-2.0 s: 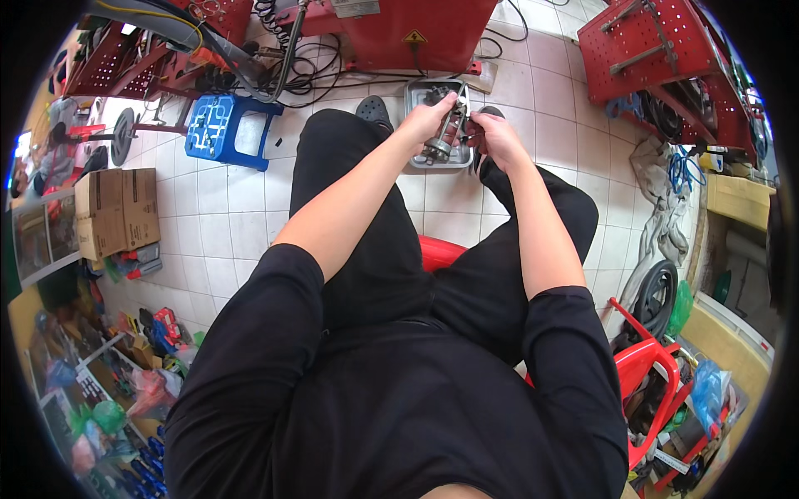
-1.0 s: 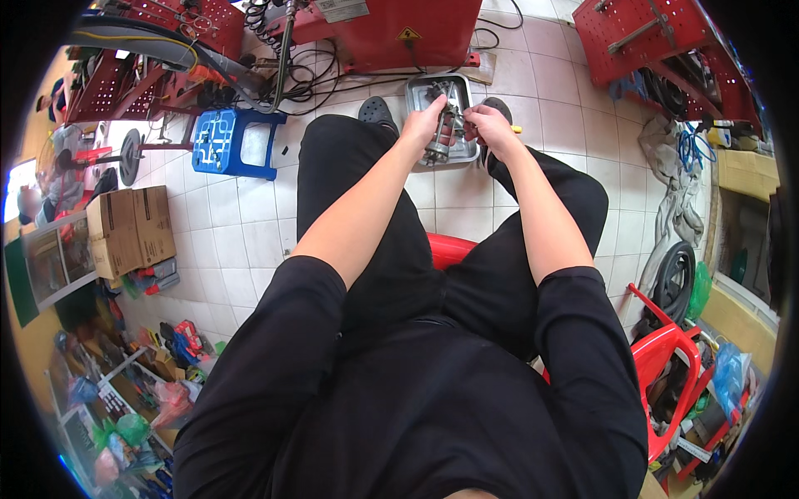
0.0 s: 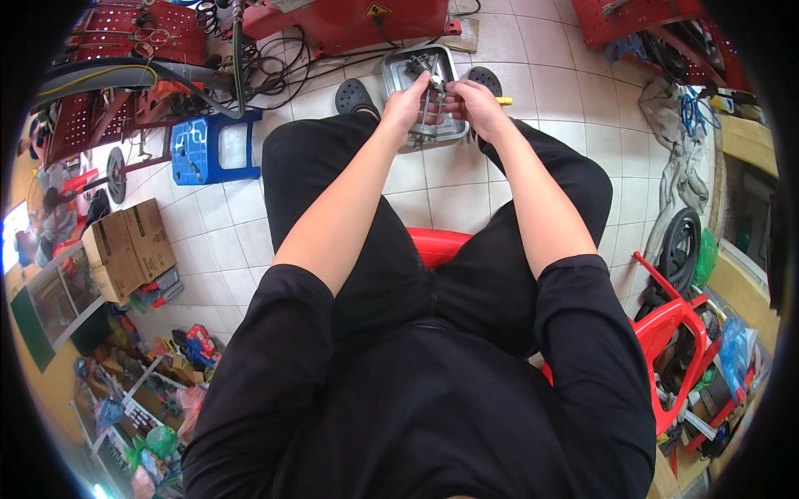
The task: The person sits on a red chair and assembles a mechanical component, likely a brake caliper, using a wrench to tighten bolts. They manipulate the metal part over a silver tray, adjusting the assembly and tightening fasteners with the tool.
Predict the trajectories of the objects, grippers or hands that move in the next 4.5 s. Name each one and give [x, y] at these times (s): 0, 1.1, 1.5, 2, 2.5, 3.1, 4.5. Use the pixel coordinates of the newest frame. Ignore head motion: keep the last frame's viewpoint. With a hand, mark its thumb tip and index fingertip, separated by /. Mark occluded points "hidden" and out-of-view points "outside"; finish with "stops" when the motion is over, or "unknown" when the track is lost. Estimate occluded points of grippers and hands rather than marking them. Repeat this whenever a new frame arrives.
metal puller-like mechanical assembly: [433, 104] [416, 120] [415, 114] [414, 95] [409, 114] [417, 87] [425, 93]
left hand: [426, 73]/[437, 94] [416, 85]/[421, 106] [411, 76]/[421, 103] [399, 73]/[417, 79] [388, 89]/[405, 94] [396, 35]/[438, 56] [402, 53]/[443, 68]
right hand: [448, 83]/[444, 89] [448, 91]/[448, 95] [447, 89]/[449, 92] [454, 90]/[454, 92] [452, 81]/[451, 85] [450, 70]/[445, 73] [458, 71]/[456, 72]

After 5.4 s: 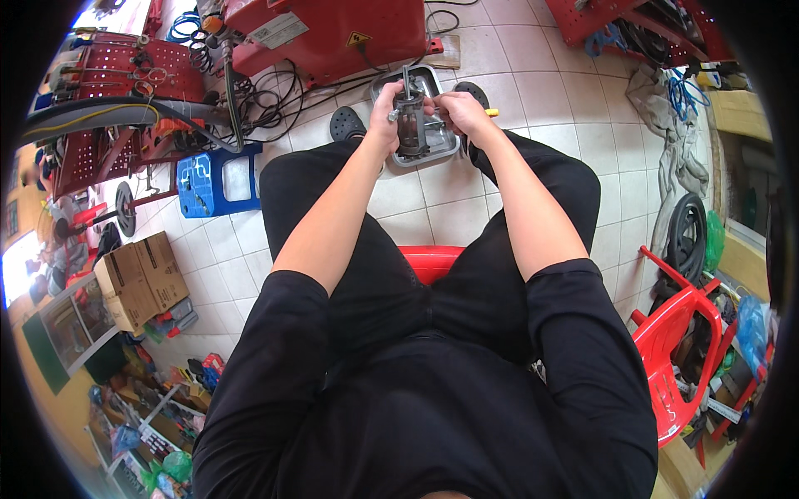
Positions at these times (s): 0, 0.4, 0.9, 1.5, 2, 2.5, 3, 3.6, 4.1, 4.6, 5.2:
metal puller-like mechanical assembly: [411, 121] [410, 119] [413, 120] [414, 121] [413, 122] [414, 121] [413, 122] [419, 102] [432, 91] [436, 91] [383, 66]
left hand: [396, 83]/[428, 99] [390, 79]/[424, 91] [397, 82]/[423, 88] [399, 82]/[422, 91] [402, 83]/[423, 93] [402, 82]/[422, 94] [398, 81]/[425, 91] [397, 88]/[419, 102] [396, 125]/[403, 135] [408, 68]/[439, 82] [387, 44]/[389, 51]
right hand: [437, 103]/[429, 110] [432, 97]/[429, 103] [434, 102]/[431, 101] [433, 106]/[436, 103] [438, 107]/[433, 100] [431, 108]/[433, 99] [429, 108]/[437, 101] [434, 117]/[442, 115] [447, 112]/[453, 110] [442, 107]/[450, 107] [436, 121]/[440, 127]

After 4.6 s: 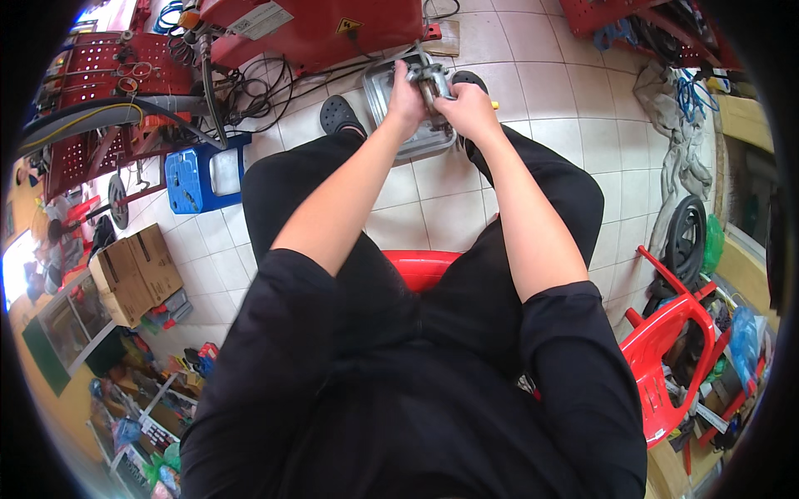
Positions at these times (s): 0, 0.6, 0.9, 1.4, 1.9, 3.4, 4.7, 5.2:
metal puller-like mechanical assembly: [431, 85] [372, 60] [380, 63] [382, 65] [403, 109] [414, 120] [418, 129] [426, 130]
left hand: [400, 59]/[434, 74] [375, 35]/[379, 42] [389, 39]/[388, 44] [396, 43]/[393, 47] [398, 92]/[410, 83] [432, 140]/[417, 106] [426, 148]/[414, 110] [424, 150]/[422, 117]
right hand: [436, 104]/[445, 103] [430, 113]/[435, 120] [428, 141]/[427, 142] [437, 104]/[436, 104] [453, 64]/[447, 101] [444, 86]/[441, 100] [435, 119]/[436, 114] [445, 127]/[440, 122]

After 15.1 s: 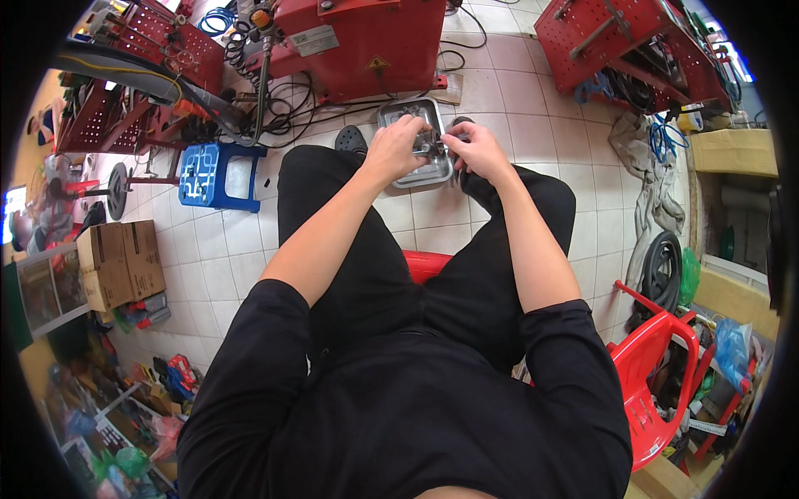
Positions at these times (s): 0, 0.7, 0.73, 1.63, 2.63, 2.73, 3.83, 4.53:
metal puller-like mechanical assembly: [426, 143] [419, 122] [419, 121] [435, 128] stops
left hand: [425, 161]/[426, 130] [425, 122]/[408, 100] [425, 122]/[409, 100] [421, 121]/[418, 110] [428, 131]/[412, 113] stops
right hand: [444, 141]/[450, 140] [415, 159]/[427, 129] [413, 159]/[425, 130] [448, 156]/[453, 133] stops

